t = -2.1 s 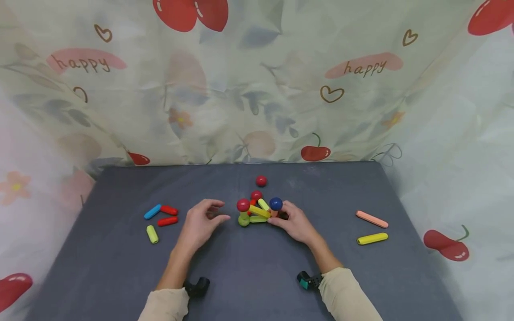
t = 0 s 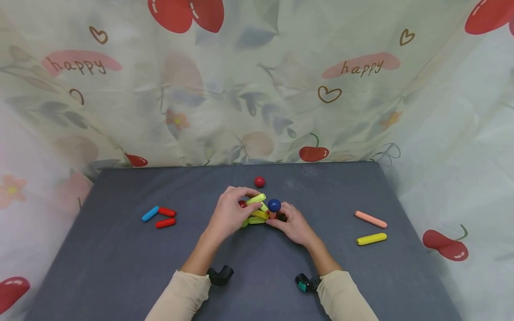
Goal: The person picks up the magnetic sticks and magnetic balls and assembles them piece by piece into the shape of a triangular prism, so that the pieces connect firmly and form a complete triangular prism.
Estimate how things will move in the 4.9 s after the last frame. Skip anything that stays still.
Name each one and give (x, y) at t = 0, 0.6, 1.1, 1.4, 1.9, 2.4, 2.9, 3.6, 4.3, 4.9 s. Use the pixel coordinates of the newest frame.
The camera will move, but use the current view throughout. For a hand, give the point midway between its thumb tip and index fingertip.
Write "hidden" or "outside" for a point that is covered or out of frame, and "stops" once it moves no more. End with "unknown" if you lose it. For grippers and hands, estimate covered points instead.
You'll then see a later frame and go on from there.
short light green magnetic stick: (256, 199) (259, 206) (258, 207) (255, 211) (261, 206) (264, 198) stops
short red magnetic stick: (165, 223) (165, 223) (165, 223) (165, 223) (165, 223) (165, 223) (166, 220) (167, 217) (261, 226) (264, 228)
left hand: (261, 199) (264, 206) (242, 221) (250, 220) (251, 219) (248, 208) (178, 207) (175, 214) (265, 223) (265, 224)
right hand: (268, 218) (269, 218) (268, 224) (271, 214) (275, 221) (276, 207) stops

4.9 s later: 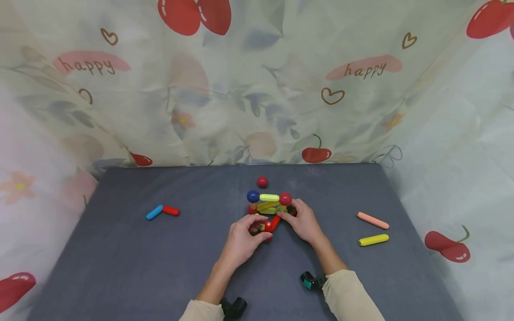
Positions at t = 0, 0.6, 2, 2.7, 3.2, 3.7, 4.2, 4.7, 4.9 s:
magnetic stick and ball structure: (270, 210) (289, 206) (282, 204) (277, 202) (275, 201) (264, 201) stops
short light green magnetic stick: (269, 197) (290, 190) (283, 188) (277, 188) (276, 188) (257, 190) stops
short red magnetic stick: (267, 226) (289, 221) (282, 219) (276, 220) (275, 219) (278, 206) stops
red magnetic ball: (262, 182) (262, 182) (266, 197) (278, 210) (277, 209) (278, 197) stops
left hand: (268, 223) (255, 184) (266, 196) (269, 203) (261, 198) (254, 215) stops
right hand: (279, 206) (297, 202) (290, 199) (287, 200) (273, 222) (277, 209) (298, 203) (355, 203) (360, 207)

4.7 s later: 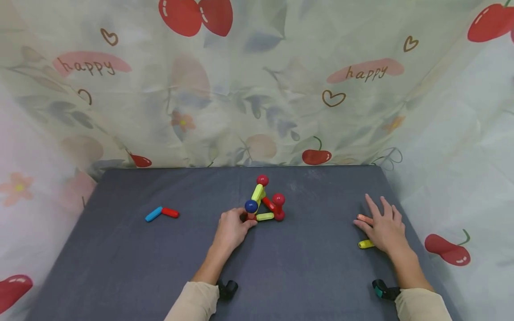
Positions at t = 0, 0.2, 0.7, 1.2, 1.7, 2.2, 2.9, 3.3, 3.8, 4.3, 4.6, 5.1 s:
long pink magnetic stick: (365, 218) (368, 221) (340, 206) (285, 180) (264, 195) (262, 207) (265, 208) stops
short red magnetic stick: (170, 212) (170, 212) (170, 212) (170, 212) (170, 212) (170, 212) (170, 212) (170, 212) (170, 212) (170, 212) (171, 213) (187, 204)
left hand: (255, 216) (254, 217) (254, 216) (255, 216) (254, 216) (254, 216) (255, 215) (255, 213) (249, 212) (182, 203) (175, 210) (193, 201)
right hand: (355, 205) (360, 209) (337, 205) (281, 183) (262, 197) (262, 207) (274, 207) stops

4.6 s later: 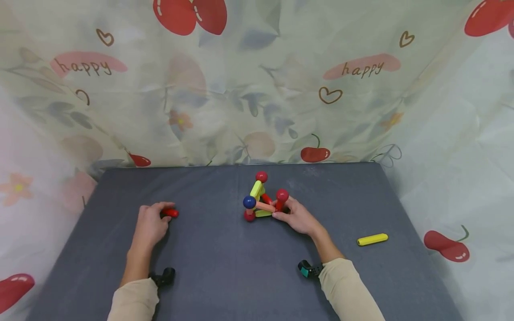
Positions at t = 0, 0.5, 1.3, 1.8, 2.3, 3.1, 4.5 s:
short red magnetic stick: (280, 205) (280, 206) (280, 205) (280, 206) (280, 207) (258, 224) (243, 207)
red magnetic ball: (282, 195) (282, 196) (282, 196) (281, 196) (280, 197) (259, 213) (243, 199)
long pink magnetic stick: (265, 207) (265, 206) (269, 207) (268, 208) (267, 208) hidden (250, 196)
short red magnetic stick: (170, 212) (186, 202) (262, 193) (265, 199) (265, 199) (253, 199) (248, 185)
left hand: (174, 209) (191, 200) (264, 192) (268, 196) (255, 202) (254, 209) (246, 204)
right hand: (271, 208) (271, 208) (271, 208) (270, 207) (271, 208) (266, 223) (358, 235)

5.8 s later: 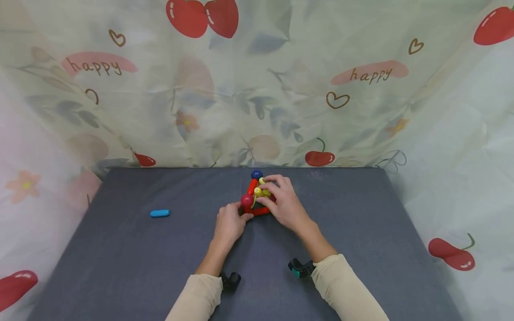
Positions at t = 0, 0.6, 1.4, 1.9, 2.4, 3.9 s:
long yellow magnetic stick: (261, 192) (259, 203) (262, 205) stops
short blue magnetic stick: (160, 213) (160, 213) (160, 213) (160, 213) (160, 213) (260, 193)
left hand: (250, 209) (250, 209) (251, 210) (214, 202) (164, 207) (263, 192)
right hand: (258, 194) (258, 202) (270, 207) stops

